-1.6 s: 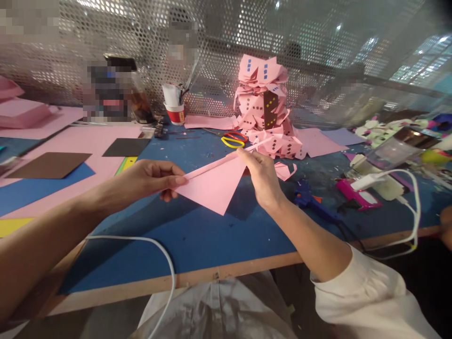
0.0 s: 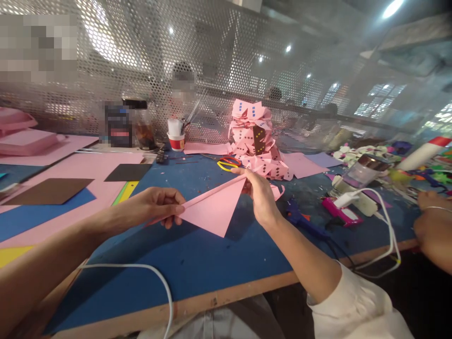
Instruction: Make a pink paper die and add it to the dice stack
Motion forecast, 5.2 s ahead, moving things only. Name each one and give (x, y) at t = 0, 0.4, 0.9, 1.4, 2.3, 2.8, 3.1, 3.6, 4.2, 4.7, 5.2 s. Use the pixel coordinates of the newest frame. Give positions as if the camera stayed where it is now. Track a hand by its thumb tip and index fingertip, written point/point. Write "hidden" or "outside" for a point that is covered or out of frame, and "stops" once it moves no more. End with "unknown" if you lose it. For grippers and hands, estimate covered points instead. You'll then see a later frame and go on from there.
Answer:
pink triangular folded paper: (215, 206) (212, 230) (206, 236) (204, 219) stops
small thin dark stick: hidden hidden hidden hidden hidden hidden (191, 162) (197, 162) (199, 166) (207, 168) hidden
left hand: (189, 208)/(182, 213) (189, 225)/(185, 230) (172, 218)/(172, 219) (191, 158)/(192, 160) (192, 163)/(194, 166) (194, 160)/(195, 161) (205, 151)/(203, 156) (209, 157)/(209, 157) (212, 159)/(211, 160) (217, 162)/(217, 163) (219, 163)/(219, 165)
right hand: (248, 169)/(233, 172) (260, 164)/(254, 163) (221, 217)/(215, 220) (222, 220)/(216, 221) (219, 214)/(217, 218) (220, 217)/(217, 219) (220, 218)/(218, 218) (219, 218)/(218, 218) (223, 213)/(216, 213) (221, 166)/(222, 163) (220, 161)/(220, 165)

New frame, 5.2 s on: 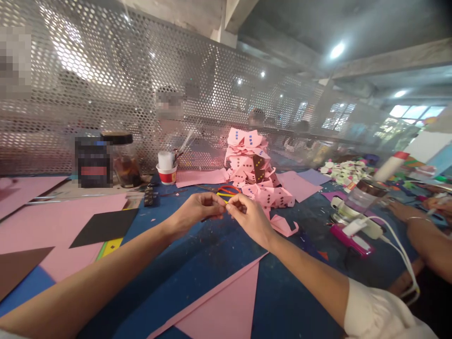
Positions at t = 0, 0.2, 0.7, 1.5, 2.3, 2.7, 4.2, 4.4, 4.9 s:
red and yellow scissors: (225, 193) (225, 193) (225, 193) (227, 198) (271, 192) (290, 191) (262, 202) (247, 211) (243, 215)
left hand: (228, 208)/(227, 207) (227, 207)/(224, 211) (220, 200)/(216, 204) (212, 195)/(211, 195) (210, 189)/(207, 190) (209, 189)/(206, 190) (210, 191)/(206, 191) (215, 193)/(212, 195) (219, 196)/(216, 196)
right hand: (229, 205)/(229, 209) (231, 201)/(228, 205) (230, 195)/(228, 194) (231, 202)/(235, 198) (258, 202)/(257, 198) (270, 197)/(269, 197) (254, 209)/(255, 213) (247, 224)/(249, 222) (247, 224)/(249, 220)

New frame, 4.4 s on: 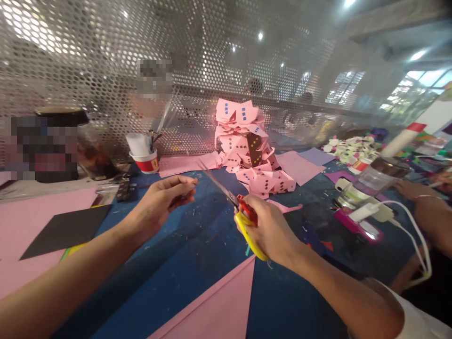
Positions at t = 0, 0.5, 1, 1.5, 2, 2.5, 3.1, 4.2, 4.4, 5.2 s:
small thin dark stick: hidden (196, 186) (197, 184) (197, 183) (198, 183) (198, 184) (198, 184) (188, 199) (188, 199) (185, 176)
left hand: (197, 184)/(195, 186) (200, 188)/(198, 188) (198, 186)/(197, 187) (198, 185)/(197, 186) (200, 186)/(200, 187) (201, 187)/(198, 188) (201, 188)/(199, 189) (200, 188)/(201, 188) (200, 191)/(203, 187) (180, 179)/(184, 178)

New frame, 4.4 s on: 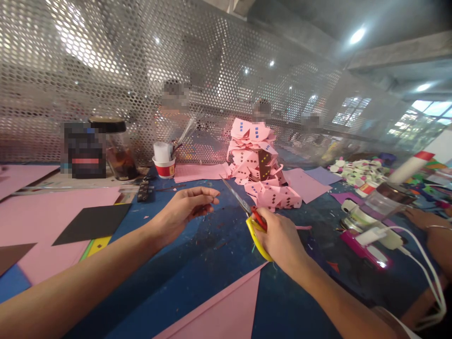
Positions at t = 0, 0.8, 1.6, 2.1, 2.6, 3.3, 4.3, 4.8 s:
red and yellow scissors: (251, 213) hidden (263, 202) (286, 195) (340, 226) (336, 232) (325, 230) (291, 238)
small thin dark stick: (205, 204) (203, 184) hidden hidden hidden hidden hidden hidden
pink paper scrap with hooked tail: (302, 227) (302, 227) (302, 227) (302, 227) (306, 224) (289, 190) hidden hidden
left hand: (216, 198)/(218, 195) (199, 186)/(201, 185) (201, 202)/(204, 204) (260, 243)/(277, 236) (298, 209)/(292, 209) (284, 179)/(284, 176) (277, 181)/(272, 175) (191, 246)/(193, 251)

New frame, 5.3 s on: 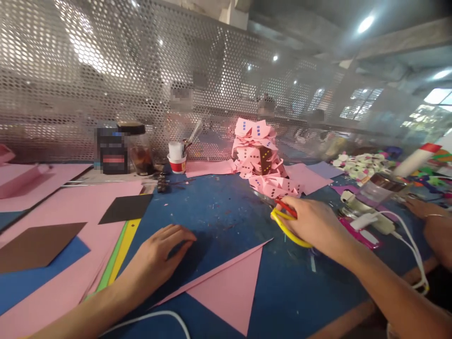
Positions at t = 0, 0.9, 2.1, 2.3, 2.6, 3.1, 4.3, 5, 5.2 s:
pink triangular folded paper: (230, 283) (230, 283) (229, 282) (231, 283) (231, 275) (227, 272) (220, 268) (225, 266) (226, 264)
red and yellow scissors: (284, 213) (225, 176) (229, 181) stops
left hand: (189, 242)/(195, 242) (187, 246)/(196, 250) (205, 267)/(209, 263) (215, 274)/(215, 269) (217, 266)/(216, 270) (210, 258)/(211, 259) (206, 257)/(211, 255) (224, 280)/(226, 268) (223, 275)/(222, 269)
right hand: (275, 214)/(281, 212) (223, 180)/(227, 177) (256, 254)/(253, 251) (255, 254)/(257, 254) (257, 248)/(260, 251) (257, 244)/(256, 248) (242, 291)/(244, 286) (243, 276)/(245, 279) (243, 271)/(244, 274)

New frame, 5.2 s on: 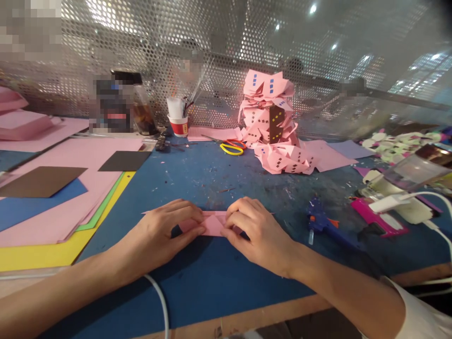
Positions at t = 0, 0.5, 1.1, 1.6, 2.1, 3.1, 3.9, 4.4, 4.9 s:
left hand: (204, 229)/(205, 225) (199, 227)/(203, 222) (195, 237)/(211, 228) (193, 238)/(207, 232) (191, 241)/(208, 234) (187, 248)/(211, 235) (196, 244)/(211, 239) stops
right hand: (226, 229)/(228, 232) (224, 234)/(217, 225) (223, 237)/(216, 229) (223, 236)/(217, 231) (223, 236)/(218, 231) (223, 235)/(218, 231) (222, 239)/(216, 232) (221, 245)/(215, 242) (222, 246)/(217, 243)

